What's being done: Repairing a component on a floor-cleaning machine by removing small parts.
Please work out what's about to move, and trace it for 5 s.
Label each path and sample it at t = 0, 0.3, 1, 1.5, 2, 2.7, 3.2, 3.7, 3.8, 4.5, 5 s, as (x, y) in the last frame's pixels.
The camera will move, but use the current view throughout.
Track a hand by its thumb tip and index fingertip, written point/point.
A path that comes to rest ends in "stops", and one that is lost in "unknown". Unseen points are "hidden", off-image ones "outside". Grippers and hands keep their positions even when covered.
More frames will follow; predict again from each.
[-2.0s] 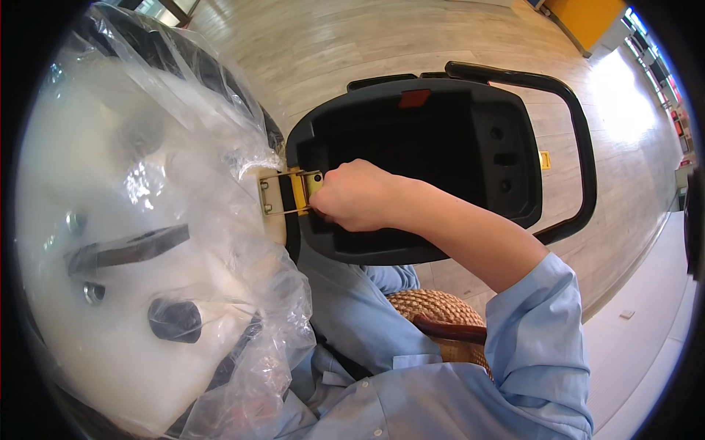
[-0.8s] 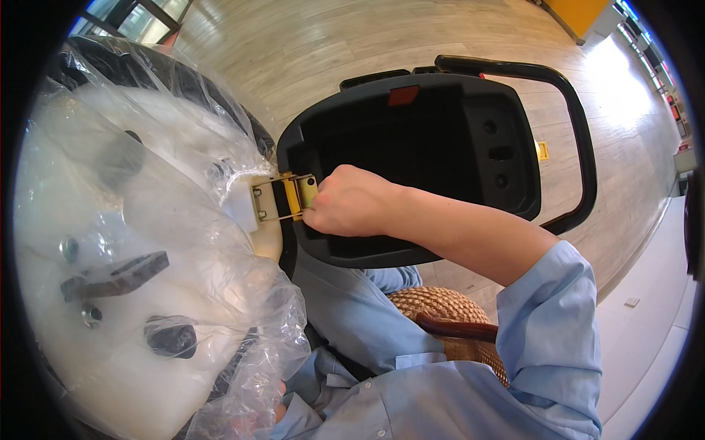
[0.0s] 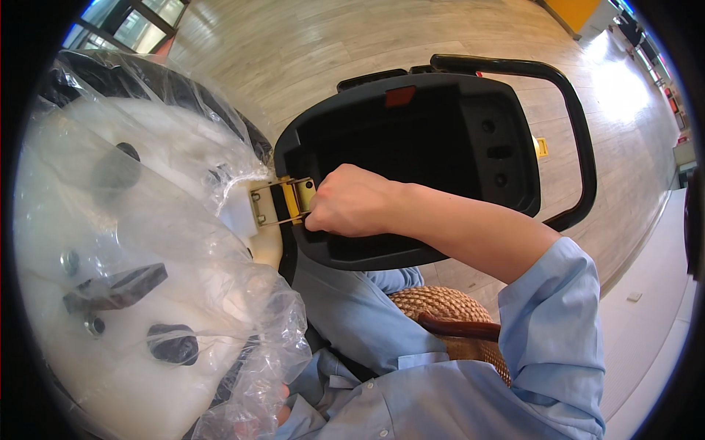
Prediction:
left hand: (254, 397)/(193, 406) (257, 398)/(197, 396) (249, 394)/(194, 401) (246, 392)/(188, 394) (252, 384)/(193, 392) (228, 382)/(191, 387) (243, 390)/(190, 408) (235, 389)/(190, 393) (232, 385)/(190, 390) (226, 379)/(187, 390) (246, 393)/(179, 402)
right hand: (328, 222)/(330, 221) (331, 218)/(337, 217) (328, 221)/(333, 220) (333, 223)/(336, 220) (331, 218)/(330, 211) (315, 221)/(305, 214) (317, 227)/(314, 219) (316, 229)/(310, 222) (316, 229)/(311, 222) (323, 234)/(328, 228) (315, 228)/(319, 221)

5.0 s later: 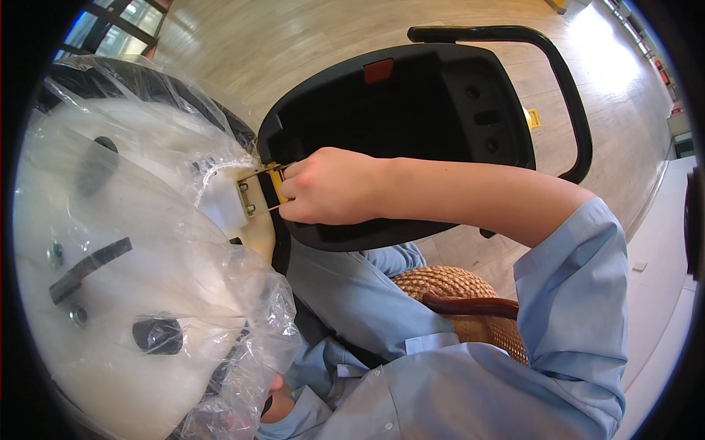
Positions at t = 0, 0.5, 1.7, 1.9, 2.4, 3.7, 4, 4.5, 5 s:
left hand: (252, 391)/(185, 406) (219, 404)/(168, 389) (238, 384)/(189, 415) (244, 389)/(192, 418) (396, 334)/(386, 320) (340, 248)/(284, 214) stops
right hand: (306, 213)/(309, 206) (320, 213)/(321, 206) (312, 209)/(313, 202) (310, 211)/(311, 202) stops

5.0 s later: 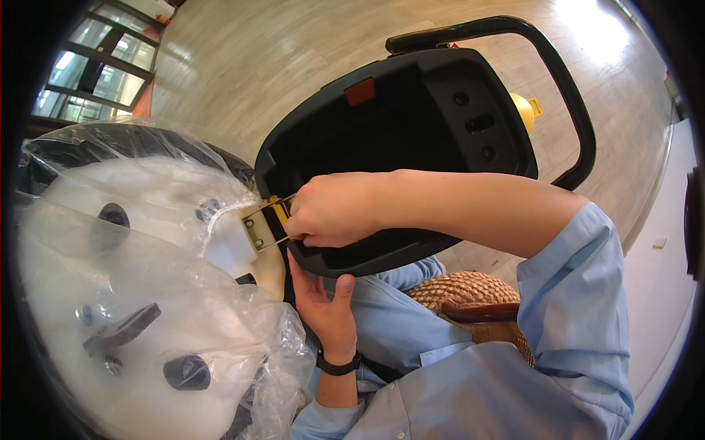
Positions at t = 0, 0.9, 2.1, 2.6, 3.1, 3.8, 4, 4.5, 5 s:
right hand: (312, 239)/(313, 231) (316, 241)/(308, 231) (315, 235)/(315, 226) (320, 238)/(319, 230) (336, 198)/(330, 196) (375, 213)/(378, 207) (373, 215)/(377, 209) stops

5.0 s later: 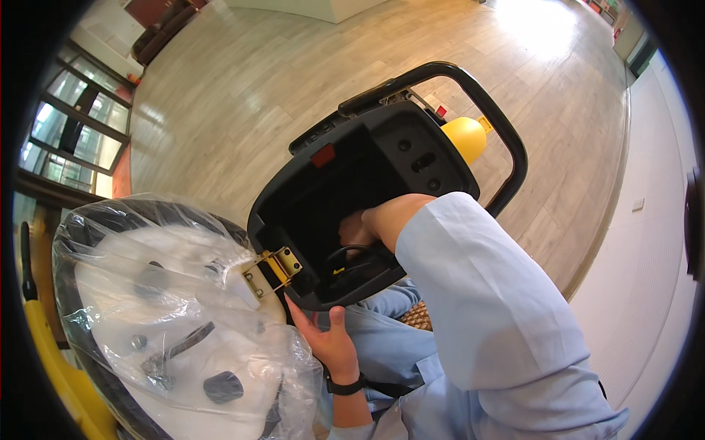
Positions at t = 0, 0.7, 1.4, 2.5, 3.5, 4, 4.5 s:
black plastic storage bin: (359, 203) (359, 204) (355, 203) (370, 188) (369, 208) (360, 202) (361, 205)
left hand: (341, 305)/(289, 290) (340, 303)/(290, 289) (340, 301)/(291, 288) (342, 300)/(306, 301) (344, 298)/(307, 300) (338, 308)/(285, 295) (341, 309)/(288, 297)
right hand: (349, 257)/(357, 248) (346, 260)/(355, 249) (349, 257)/(354, 250) (354, 241)/(356, 237) (305, 247)/(296, 243) (295, 282)/(288, 281) (298, 284)/(294, 282)

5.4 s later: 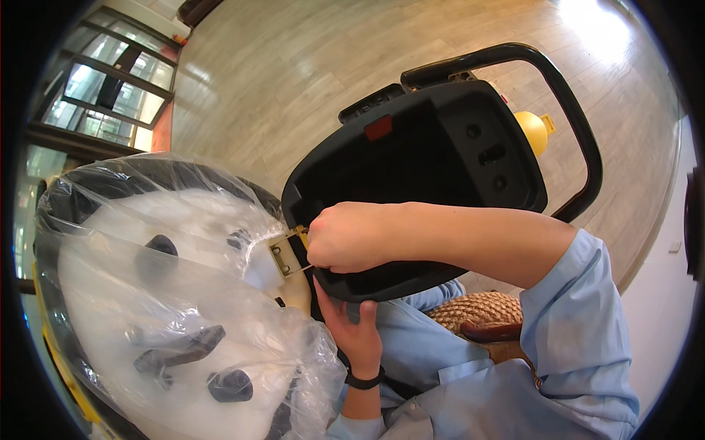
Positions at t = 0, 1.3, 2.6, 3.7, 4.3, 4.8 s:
right hand: (337, 262)/(338, 257) (333, 265)/(335, 257) (330, 270)/(329, 254) (339, 262)/(325, 250) (332, 257)/(327, 248) (330, 265)/(331, 258)

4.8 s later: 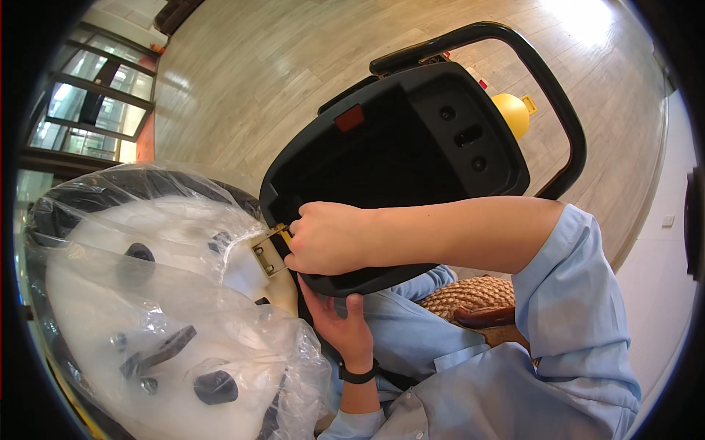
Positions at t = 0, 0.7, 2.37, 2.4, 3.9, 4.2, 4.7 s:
left hand: (357, 293)/(300, 273) (351, 294)/(297, 272) (461, 241)/(441, 233) (462, 240)/(441, 233) (467, 238)/(441, 232) (467, 245)/(444, 229) (465, 167)/(465, 152)
right hand: (314, 262)/(314, 255) (313, 259)/(314, 250) (487, 163)/(498, 157) (487, 163)/(496, 157) (487, 175)/(482, 165) (475, 169)/(471, 161) (495, 154)/(493, 139)

